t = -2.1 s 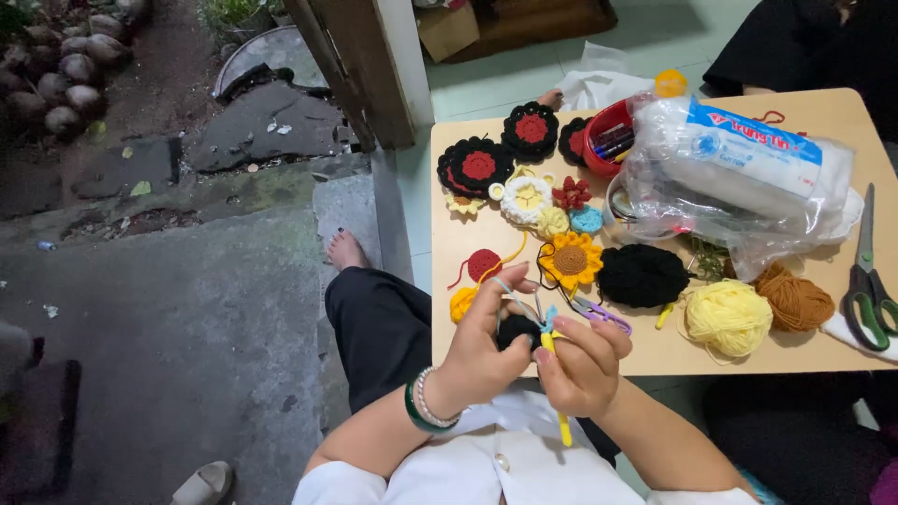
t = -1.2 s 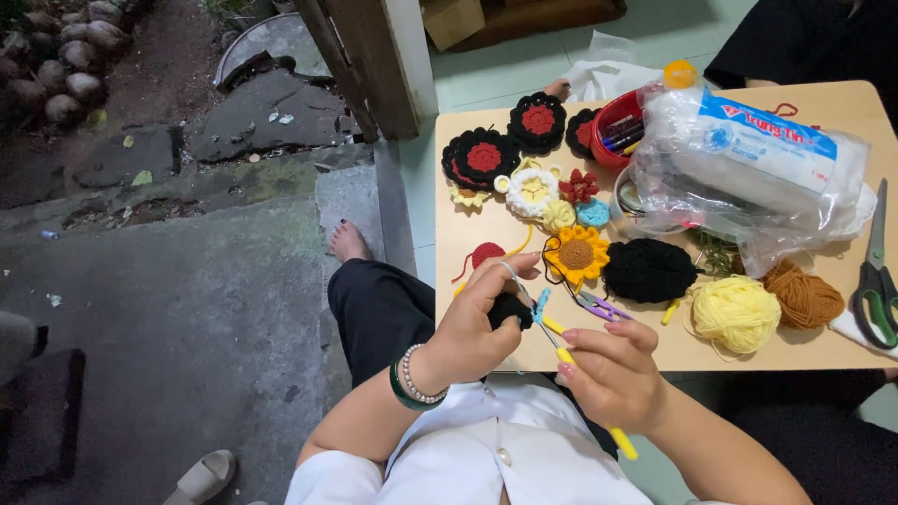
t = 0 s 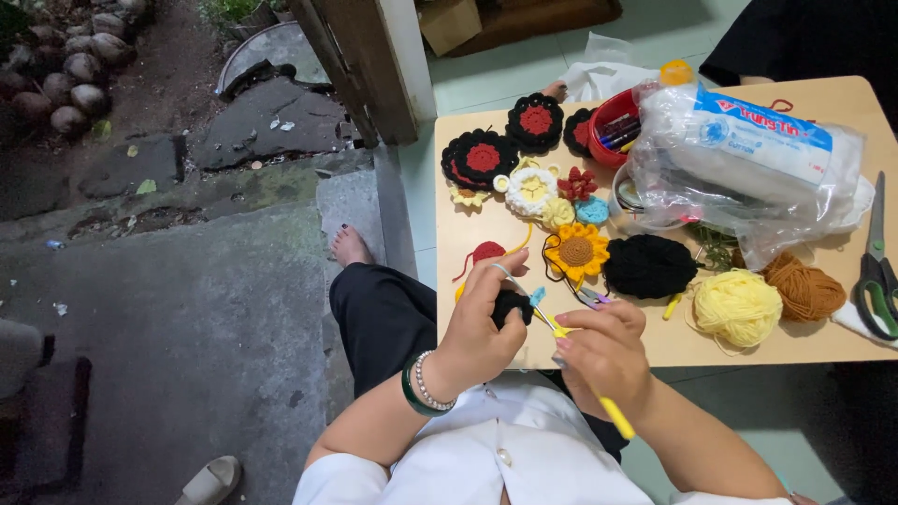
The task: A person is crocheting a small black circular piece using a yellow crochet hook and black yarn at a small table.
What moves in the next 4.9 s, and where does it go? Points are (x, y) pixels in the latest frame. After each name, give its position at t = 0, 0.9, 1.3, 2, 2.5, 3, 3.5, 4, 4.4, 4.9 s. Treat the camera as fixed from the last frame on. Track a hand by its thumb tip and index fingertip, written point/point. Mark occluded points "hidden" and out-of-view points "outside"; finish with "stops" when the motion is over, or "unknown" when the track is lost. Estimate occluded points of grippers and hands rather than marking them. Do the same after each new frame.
yellow crochet hook: (584, 368) (609, 292) (590, 293) (567, 348) (589, 283) (608, 271) (604, 303) (603, 317) (604, 284) (622, 279)
black crochet piece with light blue yarn: (514, 306) (512, 311) (520, 308) (523, 309) (525, 319) (515, 326) (526, 337) (536, 323) (529, 335) (533, 344)
left hand: (511, 312)/(526, 251) (517, 315)/(526, 250) (523, 307)/(522, 245) (532, 305)/(511, 248) (531, 312)/(519, 246) (520, 331)/(525, 253) (533, 337)/(538, 258) (544, 319)/(512, 244) (537, 334)/(532, 251) (537, 344)/(548, 264)
right hand: (555, 362)/(553, 356) (596, 287)/(588, 288) (580, 285)/(576, 284) (544, 319)/(549, 324) (587, 275)/(581, 278) (590, 271)/(586, 273) (589, 300)/(584, 300) (604, 309)/(593, 308) (601, 276)/(593, 282) (601, 293)/(589, 290)

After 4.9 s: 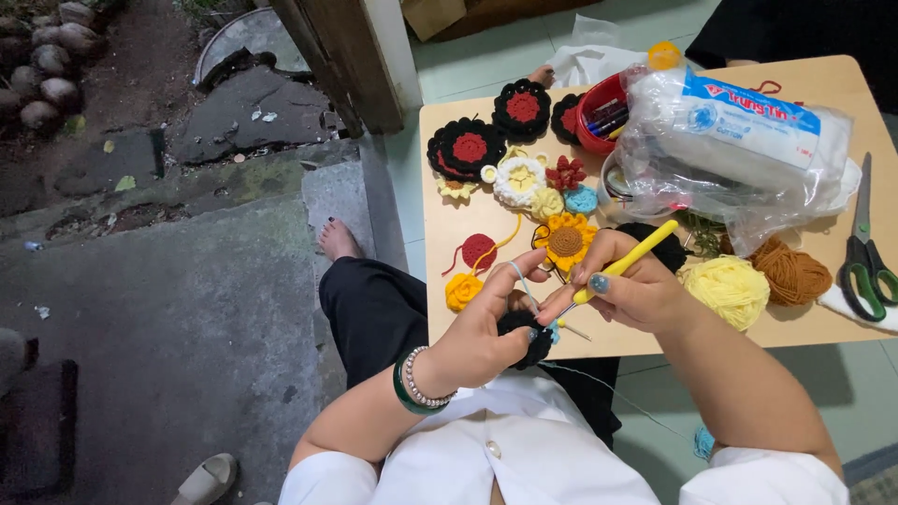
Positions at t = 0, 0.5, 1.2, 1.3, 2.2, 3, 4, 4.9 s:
yellow crochet hook: (613, 271) (614, 289) (559, 386) (557, 381) (564, 377) (605, 312) (570, 305) (562, 290)
black crochet piece with light blue yarn: (525, 338) (526, 332) (519, 331) (518, 329) (506, 314) (514, 303) (500, 293) (505, 282)
left hand: (528, 337)/(538, 256) (529, 332)/(537, 250) (524, 334)/(501, 278) (521, 329)/(498, 276) (505, 318)/(532, 255) (513, 309)/(541, 263) (511, 290)/(488, 233) (516, 272)/(472, 222)
right hand: (593, 285)/(581, 282) (582, 293)/(566, 296) (536, 360)/(550, 370) (537, 356)/(547, 367) (540, 354)/(545, 366) (596, 312)/(580, 311) (555, 294)/(549, 287) (559, 283)/(552, 279)

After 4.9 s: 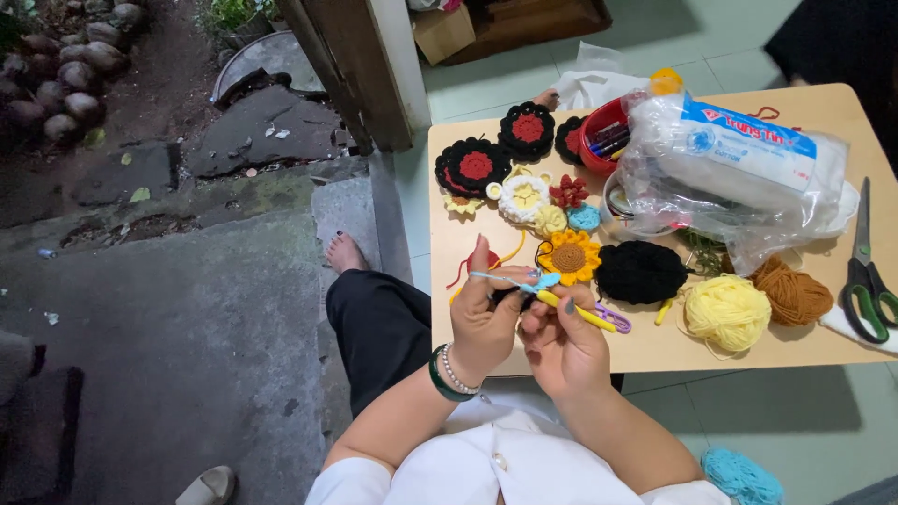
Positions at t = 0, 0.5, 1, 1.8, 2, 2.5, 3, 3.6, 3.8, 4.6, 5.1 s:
yellow crochet hook: (568, 307) (603, 330) (620, 347) (593, 325) (585, 324) (586, 323) (623, 351) (629, 342) (597, 331) (592, 319) (620, 333)
black crochet piece with light blue yarn: (514, 297) (514, 327) (503, 345) (508, 337) (512, 323) (523, 323) (518, 346) (509, 360) (517, 347) (531, 324) (527, 343)
left hand: (524, 287)/(482, 238) (526, 320)/(514, 250) (521, 343)/(536, 275) (525, 334)/(538, 277) (525, 317)/(515, 264) (527, 310)/(499, 252) (533, 340)/(537, 269) (521, 356)/(555, 302) (533, 344)/(553, 277) (542, 316)/(536, 263) (545, 334)/(546, 270)
right hand: (566, 300)/(559, 296) (587, 332)/(578, 323) (600, 348)/(584, 345) (587, 321)/(576, 321) (577, 315)/(570, 316) (587, 321)/(578, 314) (607, 352)/(601, 343) (611, 352)/(595, 343) (592, 329)/(581, 327) (599, 315)/(584, 306) (611, 330)/(600, 320)

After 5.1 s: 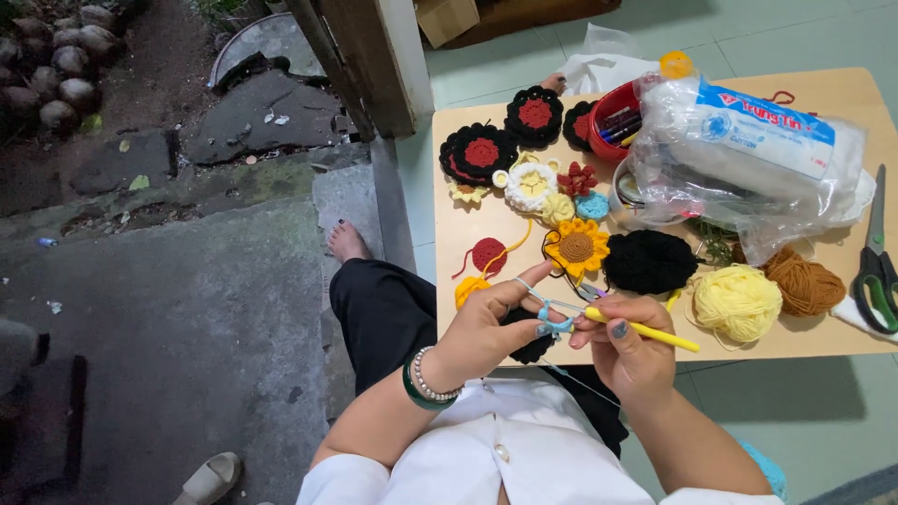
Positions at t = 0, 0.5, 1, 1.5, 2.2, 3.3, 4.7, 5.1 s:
yellow crochet hook: (624, 324) (639, 330) (623, 316) (596, 315) (594, 310) (614, 314) (637, 333) (647, 340)
black crochet piece with light blue yarn: (529, 334) (523, 345) (530, 342) (524, 329) (518, 323) (530, 323) (517, 346) (510, 353)
left hand: (547, 325)/(550, 260) (541, 339)/(558, 273) (541, 337)/(551, 262) (539, 324)/(540, 250) (533, 316)/(532, 243) (542, 314)/(544, 246) (540, 338)/(552, 269) (532, 351)/(561, 291)
right hand: (615, 321)/(604, 311) (621, 330)/(606, 319) (613, 316)/(596, 311) (588, 305)/(581, 302) (588, 299)/(577, 297) (604, 300)/(595, 298) (621, 331)/(608, 325) (627, 344)/(611, 341)

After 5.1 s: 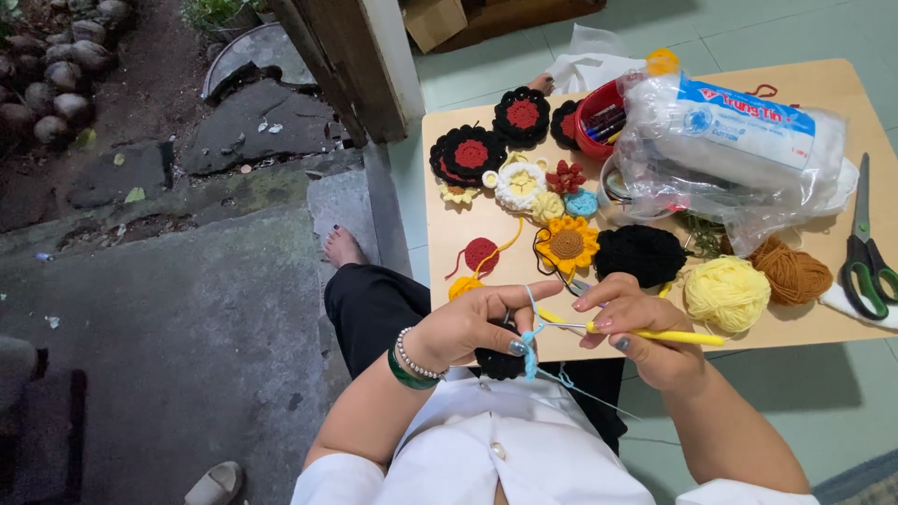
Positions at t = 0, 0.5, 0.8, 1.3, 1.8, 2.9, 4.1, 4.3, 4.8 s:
yellow crochet hook: (636, 332) (619, 315) (599, 330) (605, 292) (631, 276) (581, 377) (604, 307) (621, 315) (620, 291)
black crochet piece with light blue yarn: (502, 351) (514, 338) (531, 322) (538, 311) (529, 323) (528, 338) (537, 319) (550, 311) (536, 326)
left hand: (524, 348)/(551, 288) (534, 337)/(559, 294) (547, 330)/(557, 298) (552, 305)/(530, 235) (548, 326)/(560, 306) (542, 324)/(540, 264) (553, 320)/(563, 263) (554, 303)/(558, 289) (554, 313)/(551, 249)
right hand: (616, 337)/(600, 335) (615, 315)/(598, 322) (592, 318)/(582, 320) (610, 282)/(600, 280) (618, 280)/(606, 287) (552, 356)/(556, 360) (603, 296)/(592, 300) (615, 297)/(607, 297) (625, 282)/(612, 288)

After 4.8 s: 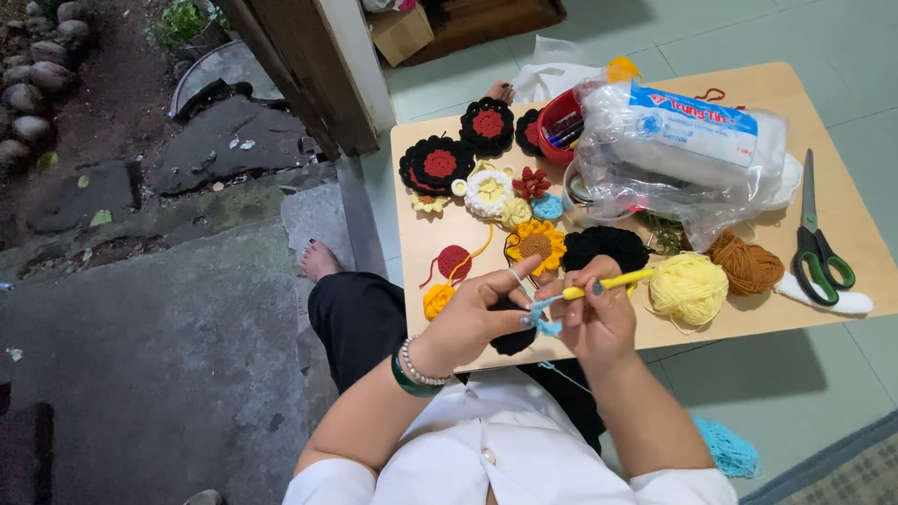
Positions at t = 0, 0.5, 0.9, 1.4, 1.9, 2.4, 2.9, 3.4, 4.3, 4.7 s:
yellow crochet hook: (592, 288) (599, 274) (603, 272) (579, 366) (606, 342) (602, 353) (572, 371) (550, 376) (601, 366) (590, 318)
black crochet piece with light blue yarn: (514, 327) (508, 333) (507, 331) (507, 313) (502, 314) (500, 320) (505, 317) (496, 340) (499, 302) (506, 312)
left hand: (531, 312)/(524, 250) (526, 328)/(544, 267) (527, 335)/(551, 292) (523, 313)/(524, 306) (515, 311)/(517, 306) (515, 322)/(515, 322) (518, 318)/(517, 315) (516, 336)/(542, 282) (511, 304)/(528, 291) (526, 316)/(537, 260)
right hand: (596, 278)/(584, 285) (582, 279)/(567, 282) (581, 279)/(570, 288) (550, 338)/(541, 329) (583, 325)/(573, 326) (573, 336)/(565, 328) (547, 344)/(539, 329) (526, 351)/(525, 357) (586, 360)/(574, 354) (580, 310)/(567, 313)

